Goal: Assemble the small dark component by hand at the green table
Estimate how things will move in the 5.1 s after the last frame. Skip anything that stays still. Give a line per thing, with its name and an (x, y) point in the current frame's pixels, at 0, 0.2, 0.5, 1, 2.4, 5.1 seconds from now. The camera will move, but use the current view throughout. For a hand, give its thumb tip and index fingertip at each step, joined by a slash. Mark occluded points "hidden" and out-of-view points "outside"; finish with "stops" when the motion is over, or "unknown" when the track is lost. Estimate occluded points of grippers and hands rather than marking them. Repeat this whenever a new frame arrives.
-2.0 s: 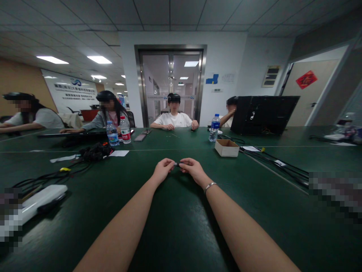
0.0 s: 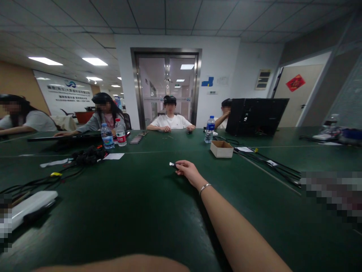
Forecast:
small black component with silver tip: (41, 213) (41, 213) (41, 213) (41, 213) (41, 213) (55, 205)
right hand: (175, 166)/(176, 164) (175, 166)/(176, 164) (173, 168)/(174, 164) (172, 169)/(173, 165) (172, 174)/(169, 167) (281, 175)/(284, 180)

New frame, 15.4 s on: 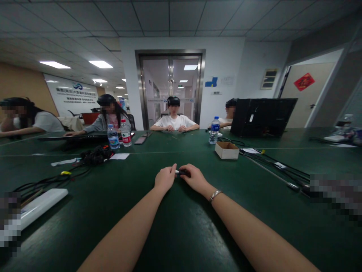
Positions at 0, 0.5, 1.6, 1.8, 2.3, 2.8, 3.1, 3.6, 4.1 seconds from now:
left hand: (177, 165)/(177, 175) (179, 168)/(180, 171) (178, 166)/(177, 175) (177, 166)/(178, 166) (178, 168)/(179, 171) (179, 169)/(178, 163) (177, 168)/(179, 168) (177, 164)/(175, 174) (177, 168)/(177, 161)

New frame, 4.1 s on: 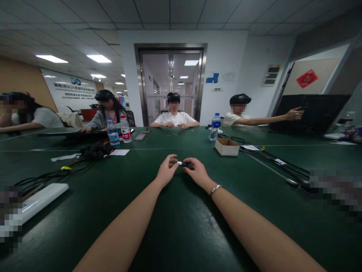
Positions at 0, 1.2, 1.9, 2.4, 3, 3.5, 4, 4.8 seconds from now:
small black component with silver tip: (291, 181) (291, 181) (288, 180) (286, 179) (224, 168) (184, 165) (189, 165) (182, 165)
small black component with silver tip: (186, 164) (181, 166) hidden hidden hidden (57, 201) stops

